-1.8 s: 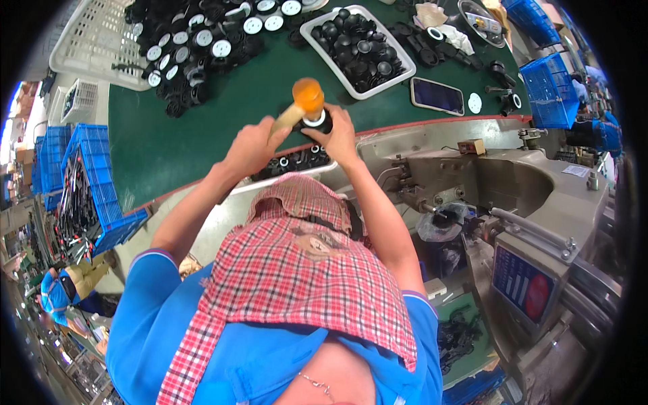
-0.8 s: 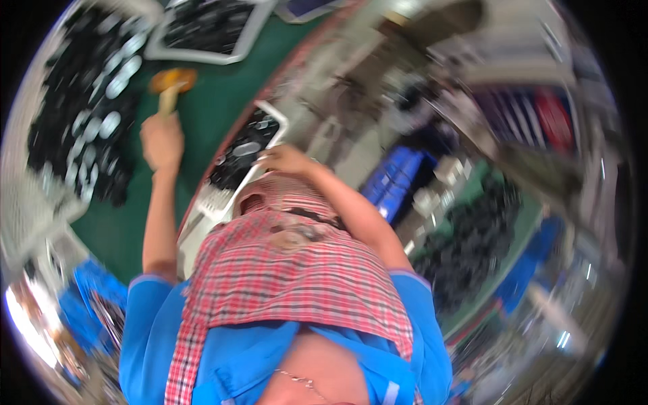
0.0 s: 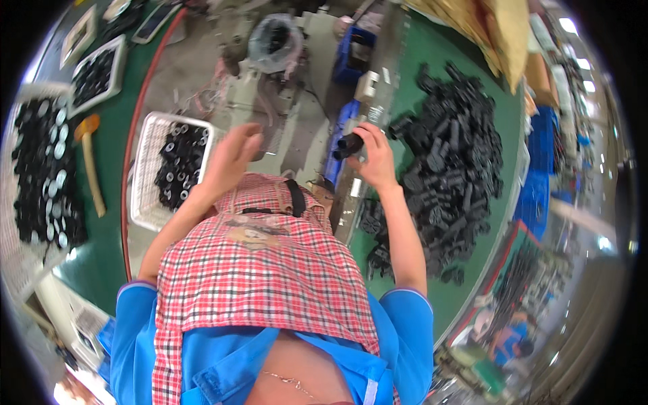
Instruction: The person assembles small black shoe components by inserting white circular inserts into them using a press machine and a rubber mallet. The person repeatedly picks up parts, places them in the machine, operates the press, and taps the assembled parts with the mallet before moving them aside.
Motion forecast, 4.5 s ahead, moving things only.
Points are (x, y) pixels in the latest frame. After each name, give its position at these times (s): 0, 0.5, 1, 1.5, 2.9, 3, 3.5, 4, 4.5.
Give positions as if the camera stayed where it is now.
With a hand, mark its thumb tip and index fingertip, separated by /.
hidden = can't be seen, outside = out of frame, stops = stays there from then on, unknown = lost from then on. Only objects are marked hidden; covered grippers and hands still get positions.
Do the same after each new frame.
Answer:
black two-pronged housing: (348, 146) (197, 129) (182, 146) (178, 116) (284, 72) (289, 67) (289, 65) (299, 62) (136, 146)
white circular insert with black base: hidden hidden hidden (153, 131) (293, 55) (297, 53) (298, 53) (310, 48) (134, 135)
left hand: (255, 138)/(256, 128) (192, 145)/(190, 132) (89, 149)/(76, 147) (149, 123)/(169, 108) (285, 50)/(282, 49) (287, 49)/(283, 51) (278, 68)/(267, 75) (282, 64)/(274, 69) (129, 133)/(123, 130)
right hand: (354, 159)/(357, 134) (204, 135)/(198, 97) (193, 129)/(179, 114) (194, 130)/(187, 84) (302, 60)/(297, 57) (306, 60)/(301, 57) (319, 71)/(308, 73) (313, 78)/(310, 81) (324, 64)/(330, 62)

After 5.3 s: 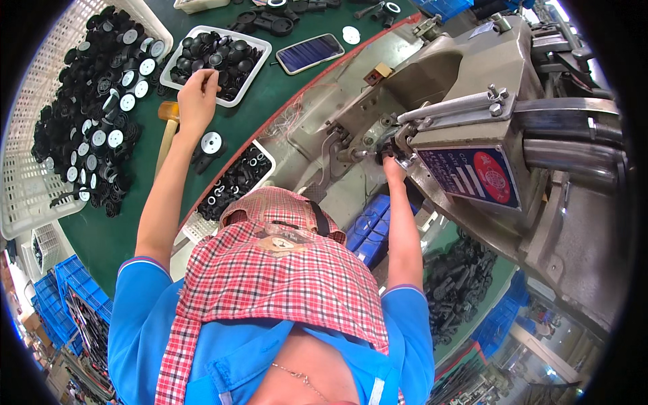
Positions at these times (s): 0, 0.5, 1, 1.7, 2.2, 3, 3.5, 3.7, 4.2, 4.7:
orange-headed mallet with wooden handle: (167, 139) (167, 139) (167, 139) (167, 139) (167, 139) (161, 149) (192, 168) (163, 145) (161, 134) (162, 151)
black two-pronged housing: (207, 153) (207, 153) (207, 153) (207, 153) (208, 150) (208, 149) (200, 150) (210, 151) (234, 202) hidden
small black domed cap: (209, 83) (210, 119) (202, 144) (210, 142) (212, 140) (214, 142) (216, 142) (217, 142) hidden hidden
left hand: (214, 76)/(214, 74) (206, 119)/(208, 117) (197, 144)/(200, 142) (210, 140)/(207, 138) (215, 135)/(205, 124) (174, 155)/(168, 152) (203, 176)/(190, 181) (175, 149)/(164, 153) (165, 140)/(156, 135) (283, 189)/(281, 171)
right hand: (386, 149)/(393, 138) (379, 150)/(387, 141) (378, 147)/(375, 144) (339, 173)/(343, 160) (215, 157)/(211, 126) (218, 158)/(214, 130) (217, 158)/(212, 130) (221, 159)/(218, 133) (232, 208)/(235, 193) (409, 290)/(420, 282)

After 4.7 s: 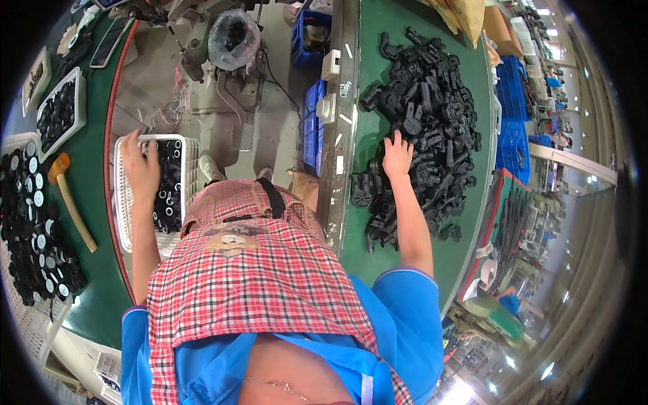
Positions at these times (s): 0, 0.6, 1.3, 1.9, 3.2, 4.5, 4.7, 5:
black two-pronged housing: (394, 142) (170, 145) (115, 142) (115, 116) (180, 55) (158, 56) (90, 133) (84, 177)
white circular insert with black base: hidden hidden (49, 233) (110, 102) (184, 38) (164, 41) (95, 120) (80, 168)
left hand: (151, 142)/(139, 130) (175, 149)/(169, 141) (60, 227)/(51, 229) (135, 120)/(126, 106) (188, 37)/(181, 61) (161, 66)/(165, 79) (102, 141)/(102, 133) (81, 173)/(78, 172)
right hand: (384, 151)/(389, 135) (205, 78)/(172, 108) (138, 85)/(121, 117) (146, 69)/(133, 100) (212, 31)/(202, 43) (230, 63)/(237, 66) (242, 45)/(248, 43) (253, 46)/(257, 44)

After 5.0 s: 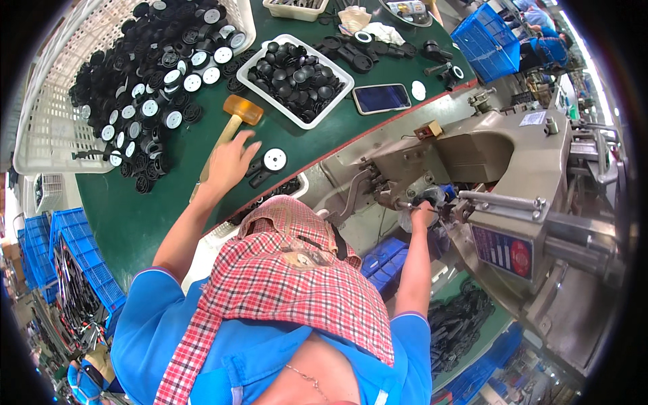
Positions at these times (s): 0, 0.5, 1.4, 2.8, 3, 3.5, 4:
orange-headed mallet with wooden handle: (225, 137) (225, 137) (225, 137) (221, 142) (219, 158) (250, 180) (232, 135)
black two-pronged housing: (265, 168) (265, 168) (265, 168) (266, 166) (268, 163) (269, 166) (301, 214)
white circular insert with black base: (274, 159) (274, 159) (274, 159) (270, 160) (272, 158) (272, 162) (307, 205)
small black domed cap: hidden (284, 92) (266, 154) (269, 158) (272, 156) (291, 181) (308, 204)
left hand: (257, 146)/(253, 136) (290, 96)/(288, 93) (270, 158)/(262, 160) (227, 147)/(215, 140) (230, 174)/(224, 174) (250, 189)/(234, 190) (234, 147)/(224, 140)
right hand: (416, 204)/(418, 205) (422, 207)/(420, 201) (385, 221)/(388, 216) (272, 174)/(274, 146) (274, 172)/(276, 145) (273, 173)/(277, 145) (302, 216)/(306, 204)

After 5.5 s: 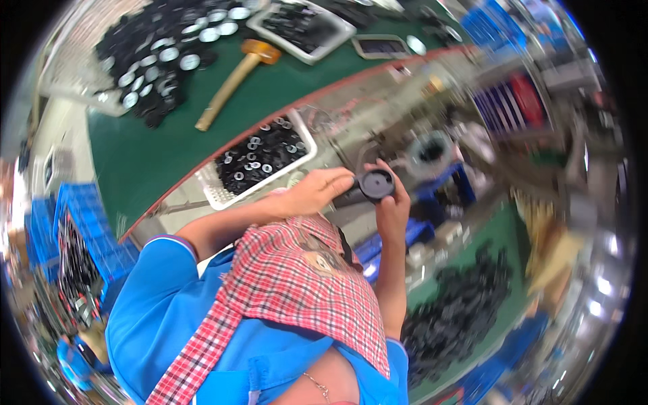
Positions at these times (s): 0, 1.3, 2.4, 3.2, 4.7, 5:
black two-pronged housing: (368, 187) (365, 99) (430, 136) (420, 133) (274, 93) (274, 93)
white circular insert with black base: hidden (346, 99) (436, 132) (429, 133) (280, 90) (280, 90)
left hand: (351, 182)/(355, 181) (352, 119)/(351, 83) (424, 126)/(427, 122) (401, 141)/(391, 148) (295, 42)/(289, 38) (290, 33)/(286, 35)
right hand: (387, 192)/(381, 163) (362, 113)/(378, 89) (428, 148)/(427, 142) (428, 153)/(426, 147) (428, 162)/(431, 162) (435, 158)/(434, 156)

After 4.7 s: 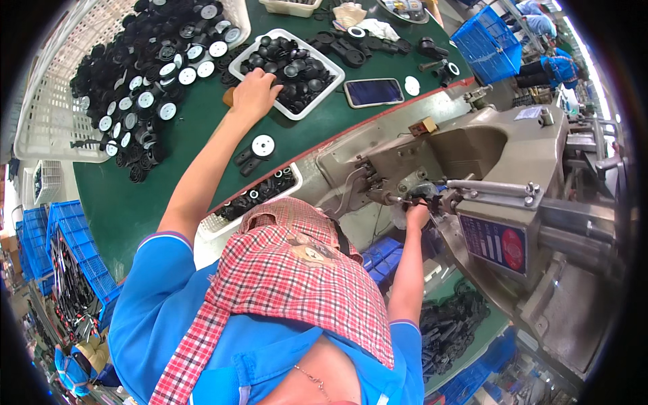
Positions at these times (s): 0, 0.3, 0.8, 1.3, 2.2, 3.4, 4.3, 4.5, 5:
orange-headed mallet with wooden handle: (229, 100) (229, 100) (229, 100) (229, 100) (217, 155) (221, 124) (221, 143) stops
black two-pronged housing: hidden hidden hidden hidden hidden hidden hidden (378, 340) (395, 313)
left hand: (278, 88)/(272, 82) (272, 79)/(268, 79) (261, 143)/(258, 141) (268, 138)/(255, 135) (227, 161)/(223, 155) (225, 133)/(216, 127) (328, 207)/(335, 195) (348, 248)/(359, 239) (346, 283)/(353, 271)
right hand: (412, 198)/(415, 198) (418, 199)/(418, 196) (408, 202)/(407, 199) (394, 209)/(401, 198) (267, 158)/(270, 129) (268, 168)/(276, 143) (383, 334)/(393, 332) (369, 346)/(389, 337) (391, 322)/(411, 303)

